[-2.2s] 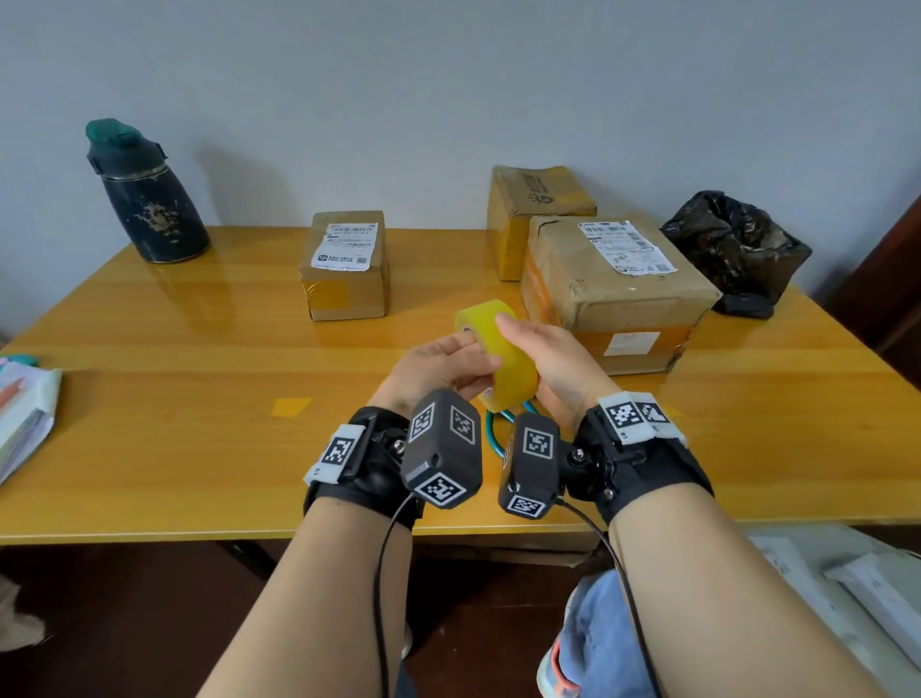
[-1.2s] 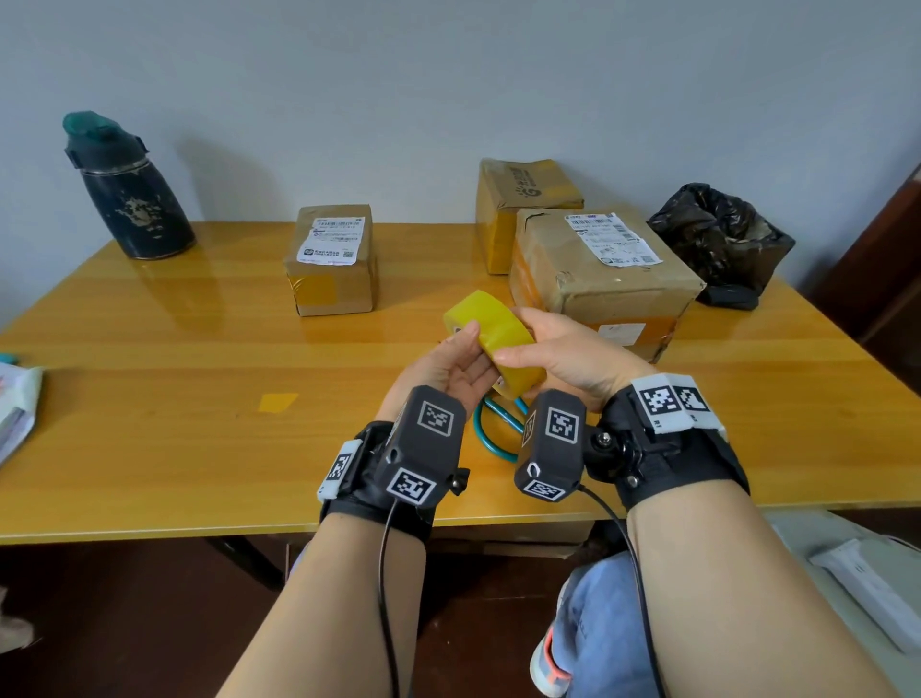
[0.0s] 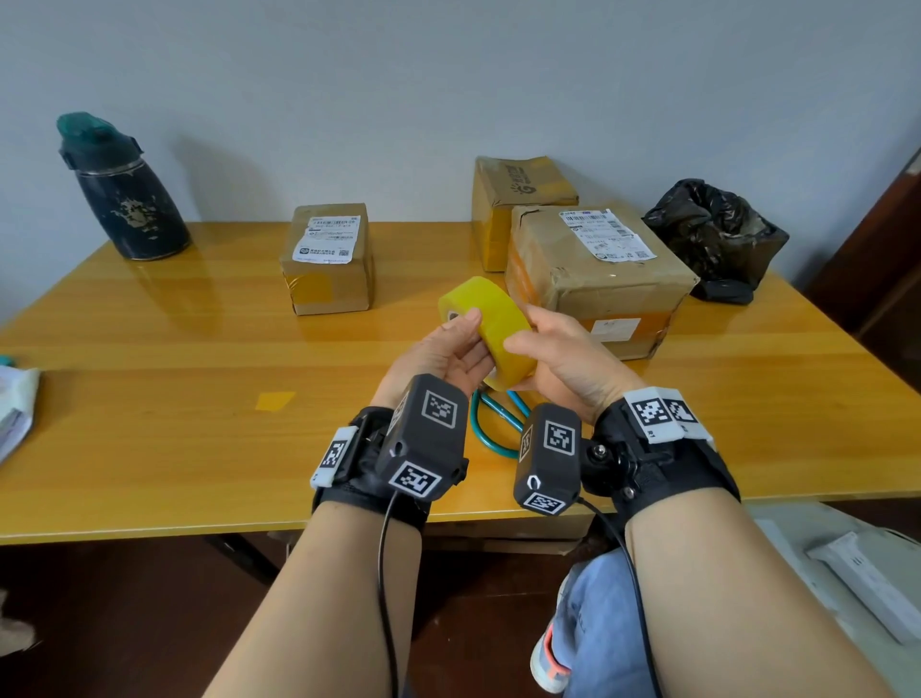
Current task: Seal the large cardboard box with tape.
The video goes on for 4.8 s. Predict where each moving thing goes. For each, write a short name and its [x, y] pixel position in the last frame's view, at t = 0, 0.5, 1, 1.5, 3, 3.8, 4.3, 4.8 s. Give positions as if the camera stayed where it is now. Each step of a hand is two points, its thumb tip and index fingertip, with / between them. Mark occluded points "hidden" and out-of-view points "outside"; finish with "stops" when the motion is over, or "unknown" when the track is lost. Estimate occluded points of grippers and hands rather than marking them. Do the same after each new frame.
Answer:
yellow tape roll: [489, 330] [490, 329] [482, 325] [461, 318] [459, 318] [493, 327] [503, 344] [491, 354]
left hand: [479, 316]/[488, 313] [477, 315]/[486, 312] [474, 314]/[483, 309] [478, 329]/[465, 317] [476, 337]/[450, 343] [467, 309]/[490, 309] [463, 314]/[485, 312] [477, 323]/[495, 332]
right hand: [492, 348]/[473, 314] [500, 354]/[478, 313] [504, 334]/[505, 297] [503, 329]/[503, 327] [504, 341]/[508, 348] [478, 313]/[496, 327] [490, 307]/[486, 329] [490, 361]/[486, 345]

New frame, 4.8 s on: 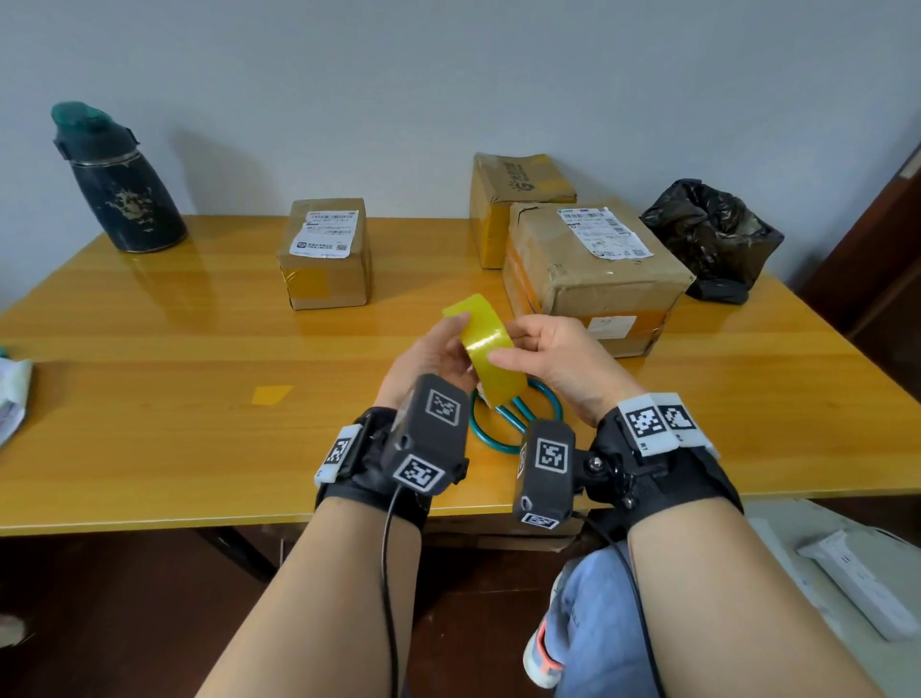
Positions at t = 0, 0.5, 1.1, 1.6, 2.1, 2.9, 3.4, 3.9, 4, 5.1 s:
yellow tape roll: [488, 350] [475, 360] [494, 342] [514, 351] [507, 349] [492, 319] [491, 324] [500, 327] [485, 325] [498, 342]
left hand: [475, 318]/[493, 328] [436, 322]/[467, 326] [460, 313]/[486, 328] [533, 333]/[512, 321] [487, 288]/[489, 308] [456, 258]/[503, 308] [465, 277]/[513, 337] [470, 275]/[494, 319] [449, 272]/[503, 320] [510, 293]/[495, 321]
right hand: [487, 356]/[484, 341] [492, 393]/[482, 354] [489, 315]/[496, 343] [508, 302]/[499, 325] [499, 330]/[486, 325] [494, 311]/[477, 307] [496, 337]/[479, 312] [495, 301]/[477, 311] [489, 326]/[474, 311] [500, 304]/[484, 315]

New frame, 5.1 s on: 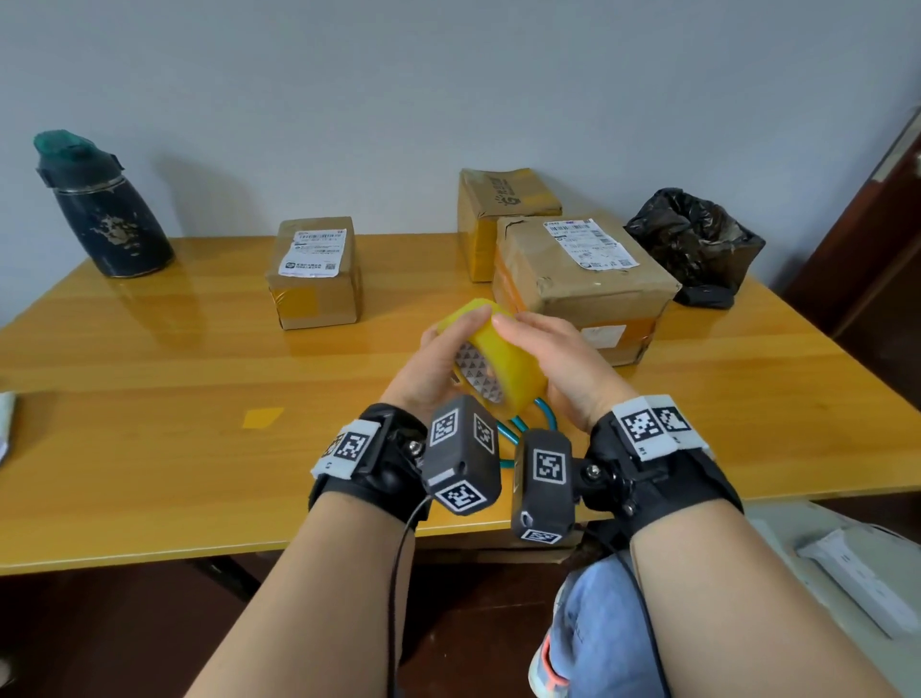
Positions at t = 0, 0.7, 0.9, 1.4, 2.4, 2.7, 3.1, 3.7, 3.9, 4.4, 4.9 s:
yellow tape roll: [489, 357] [489, 355] [494, 365] [455, 378] [438, 332] [443, 318] [461, 328] [468, 338] [478, 338] [481, 341] [479, 346]
left hand: [499, 308]/[486, 335] [474, 303]/[488, 339] [471, 313]/[489, 327] [481, 345]/[465, 347] [430, 270]/[431, 315] [421, 261]/[425, 307] [474, 304]/[481, 311] [492, 322]/[485, 330] [482, 309]/[481, 334] [469, 300]/[487, 326] [474, 326]/[472, 339]
right hand: [490, 320]/[474, 331] [478, 326]/[473, 349] [490, 303]/[484, 350] [440, 288]/[446, 323] [457, 293]/[444, 305] [471, 288]/[453, 296] [449, 280]/[451, 300] [479, 262]/[469, 288] [486, 259]/[479, 292] [476, 309]/[476, 315] [502, 319]/[482, 320]

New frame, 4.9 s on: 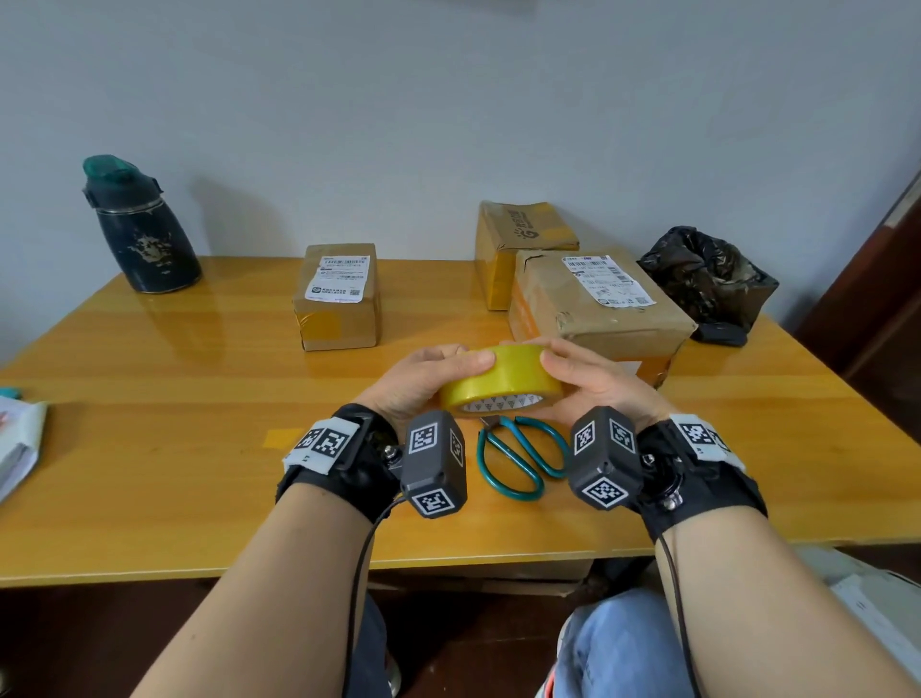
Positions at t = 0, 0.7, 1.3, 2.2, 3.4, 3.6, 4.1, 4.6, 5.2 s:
yellow tape roll: [502, 380] [492, 384] [491, 370] [483, 372] [486, 356] [483, 357] [486, 363] [488, 366] [487, 374]
left hand: [502, 364]/[494, 372] [482, 337]/[480, 353] [483, 334]/[484, 353] [476, 332]/[495, 375] [512, 348]/[514, 352] [483, 328]/[510, 362] [486, 323]/[520, 382] [476, 319]/[523, 381] [470, 323]/[515, 376]
right hand: [527, 356]/[504, 353] [520, 374]/[499, 366] [518, 385]/[491, 365] [502, 380]/[479, 371] [497, 351]/[485, 350] [505, 370]/[482, 356] [494, 361]/[482, 360] [485, 368]/[483, 368] [497, 389]/[480, 365]

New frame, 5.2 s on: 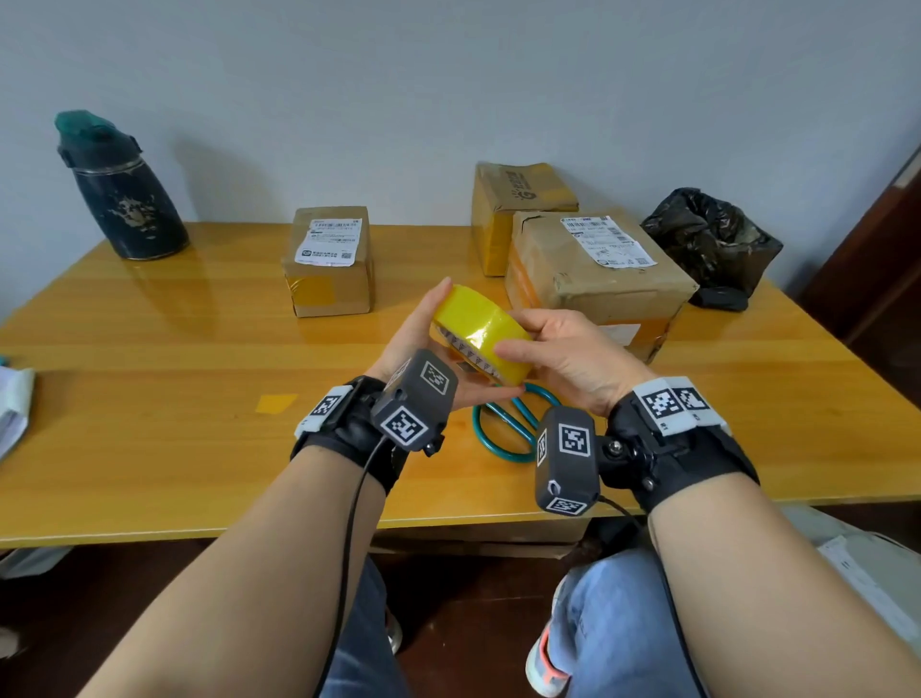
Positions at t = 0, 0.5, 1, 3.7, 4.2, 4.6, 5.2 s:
yellow tape roll: [482, 334] [475, 332] [477, 332] [481, 344] [479, 342] [477, 339] [453, 321]
left hand: [464, 281]/[511, 336] [459, 282]/[514, 331] [458, 288]/[509, 331] [491, 323]/[502, 341] unknown
right hand: [492, 349]/[474, 325] [485, 353]/[469, 324] [485, 344]/[471, 327] [504, 342]/[478, 333] [506, 354]/[472, 331] [505, 352]/[475, 323] [498, 343]/[505, 349]

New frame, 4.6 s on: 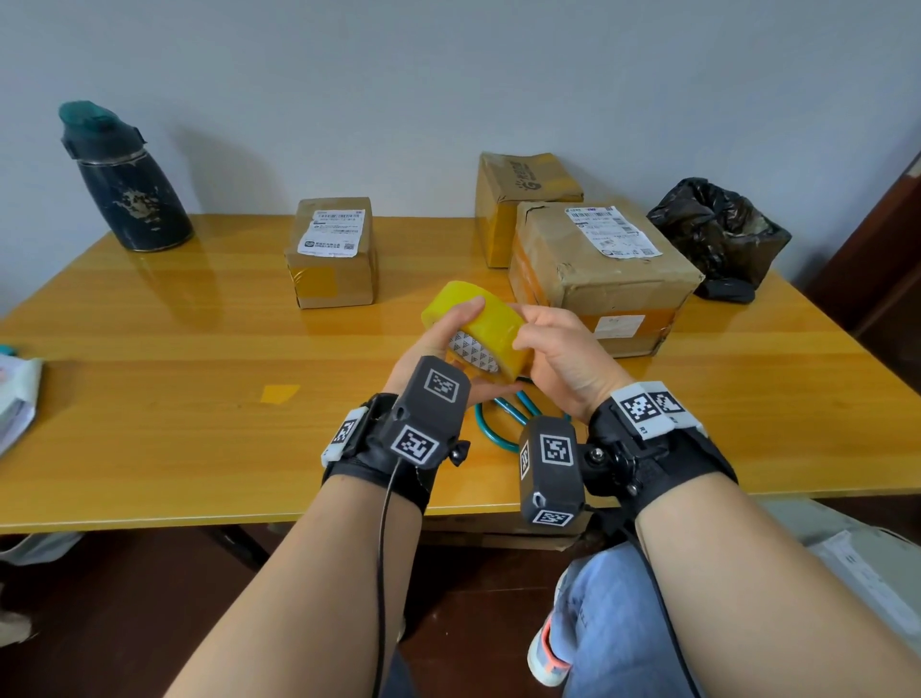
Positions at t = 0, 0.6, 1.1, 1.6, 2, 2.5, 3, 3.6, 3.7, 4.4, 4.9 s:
yellow tape roll: [479, 330] [455, 312] [457, 309] [462, 311] [463, 306] stops
right hand: [507, 342]/[478, 313] [501, 334]/[508, 340] [503, 342]/[505, 345] [510, 343]/[507, 346] [508, 341]/[508, 342] [497, 336]/[505, 339] [501, 344]/[502, 345] [507, 345]/[507, 344] [507, 336]/[507, 340] stops

